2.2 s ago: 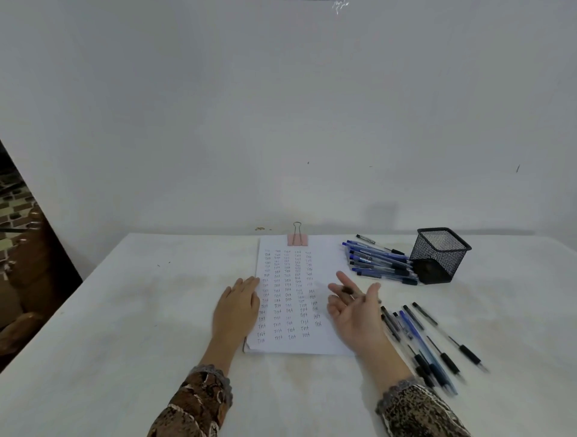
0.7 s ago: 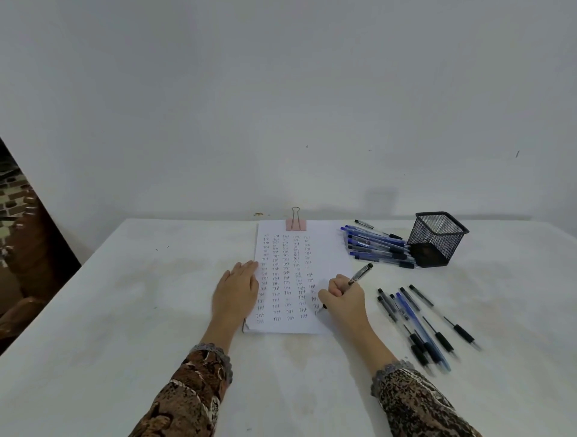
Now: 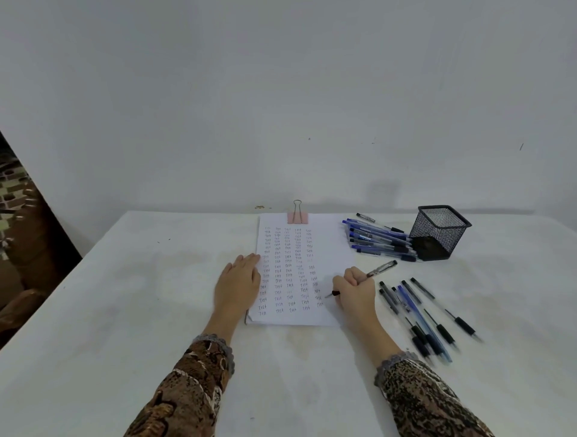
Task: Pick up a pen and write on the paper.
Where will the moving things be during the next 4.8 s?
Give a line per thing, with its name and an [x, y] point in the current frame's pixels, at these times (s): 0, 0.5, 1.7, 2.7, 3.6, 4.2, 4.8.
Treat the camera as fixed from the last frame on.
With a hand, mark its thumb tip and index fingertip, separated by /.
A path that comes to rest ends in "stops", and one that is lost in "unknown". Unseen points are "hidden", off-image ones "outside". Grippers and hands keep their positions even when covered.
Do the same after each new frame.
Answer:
clear pen with black grip: [362, 278] [369, 277] [432, 298] hidden hidden hidden hidden
clear pen with black grip: hidden hidden hidden [383, 243] [365, 206] [339, 210] [336, 214]
right hand: [334, 287]/[356, 285] [374, 261]/[366, 264] [427, 291]/[423, 285] [377, 244]/[376, 239] [382, 202]/[354, 193] [319, 216]/[324, 211] [319, 222]/[329, 220]

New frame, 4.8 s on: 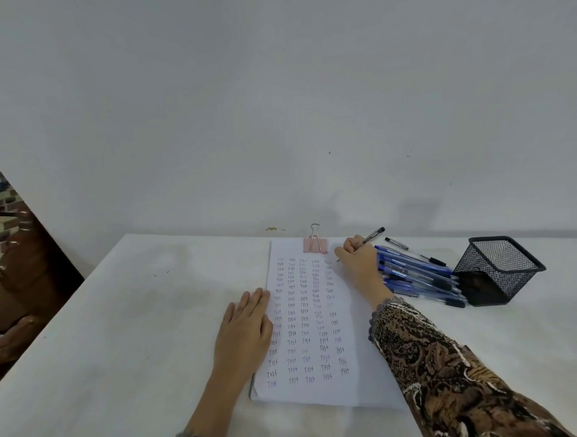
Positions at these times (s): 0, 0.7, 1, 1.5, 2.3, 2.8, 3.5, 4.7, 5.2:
clear pen with black grip: [362, 244] [364, 245] [364, 245] [380, 245] [406, 295] [486, 378] hidden hidden hidden
blue ballpoint pen: hidden hidden hidden hidden hidden hidden [416, 281] [411, 259] [375, 247]
right hand: [341, 252]/[354, 253] [344, 254]/[357, 254] [346, 253]/[358, 255] [357, 233]/[360, 251] [405, 291]/[390, 300] [477, 375]/[472, 364] [409, 278]/[410, 270] [458, 238]/[412, 246] [396, 232]/[358, 233]

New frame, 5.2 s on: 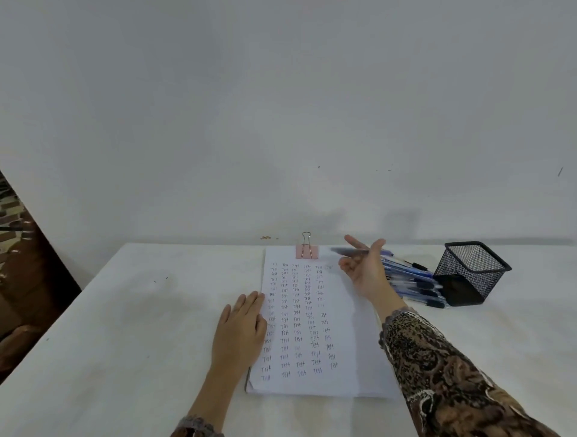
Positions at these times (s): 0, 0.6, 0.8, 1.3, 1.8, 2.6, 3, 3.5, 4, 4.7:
blue ballpoint pen: [362, 252] [358, 258] [356, 257] [357, 258] [358, 258] [352, 246] [367, 285] [457, 354] [457, 362] [457, 362]
clear pen with black grip: hidden [391, 305] [391, 305] [391, 305] [391, 305] [391, 305] [391, 305] [391, 305] [391, 305] [404, 262]
left hand: [257, 317]/[258, 288] [260, 308]/[257, 278] [261, 308]/[258, 279] [260, 308]/[257, 279] [261, 306]/[258, 278] [259, 308]/[257, 278] [261, 309]/[258, 281] [261, 304]/[257, 280] stops
right hand: [380, 238]/[346, 239] [338, 263]/[353, 260] [337, 264]/[352, 260] [338, 264]/[352, 261] [339, 264]/[353, 261] [357, 224]/[344, 240] [362, 269]/[355, 269] [443, 335]/[450, 337] [413, 356]/[454, 356] [395, 266]/[393, 261]

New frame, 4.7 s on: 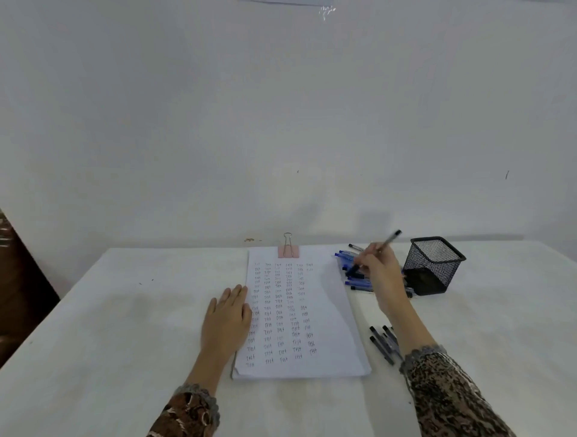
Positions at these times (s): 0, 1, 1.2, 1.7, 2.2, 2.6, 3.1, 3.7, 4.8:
clear pen with black grip: [373, 254] [332, 248] [334, 246] [329, 252] [330, 251] [331, 252] [332, 251] [335, 271] hidden
right hand: [366, 259]/[364, 254] [348, 236]/[320, 240] [315, 249]/[322, 245] [314, 265]/[326, 258] [315, 264]/[326, 260] [315, 264]/[327, 259] [317, 264]/[327, 260] [334, 268]/[322, 274] [377, 291]/[371, 287]

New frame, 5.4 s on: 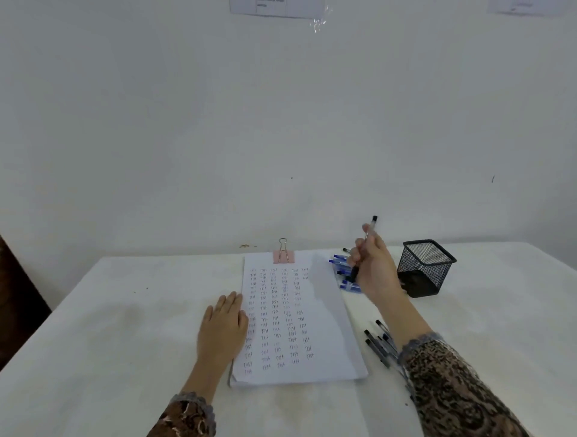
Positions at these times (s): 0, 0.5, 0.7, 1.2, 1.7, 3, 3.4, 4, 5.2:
clear pen with black grip: [362, 252] [338, 279] [334, 263] [334, 257] [322, 262] [325, 261] [337, 274] [381, 306] hidden
right hand: [368, 234]/[361, 232] [364, 251]/[346, 252] [356, 251]/[323, 247] [311, 266]/[321, 261] [308, 275]/[316, 268] [310, 273]/[320, 268] [340, 261]/[329, 264] [382, 307]/[376, 301] [357, 252]/[365, 260]

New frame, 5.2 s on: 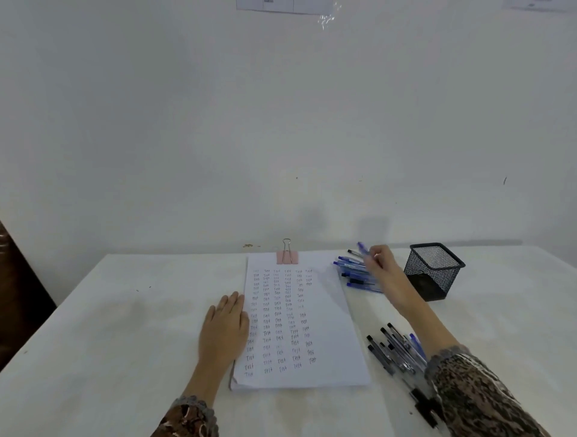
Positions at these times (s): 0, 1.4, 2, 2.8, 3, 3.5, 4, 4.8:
blue ballpoint pen: [375, 262] [336, 264] [326, 266] [329, 265] [330, 266] [343, 262] [344, 283] [394, 348]
right hand: [362, 255]/[370, 264] [317, 264]/[324, 261] [311, 279]/[322, 274] [314, 279]/[323, 273] [316, 278]/[324, 271] [330, 250]/[330, 269] [352, 270]/[337, 270] [408, 354]/[399, 337]

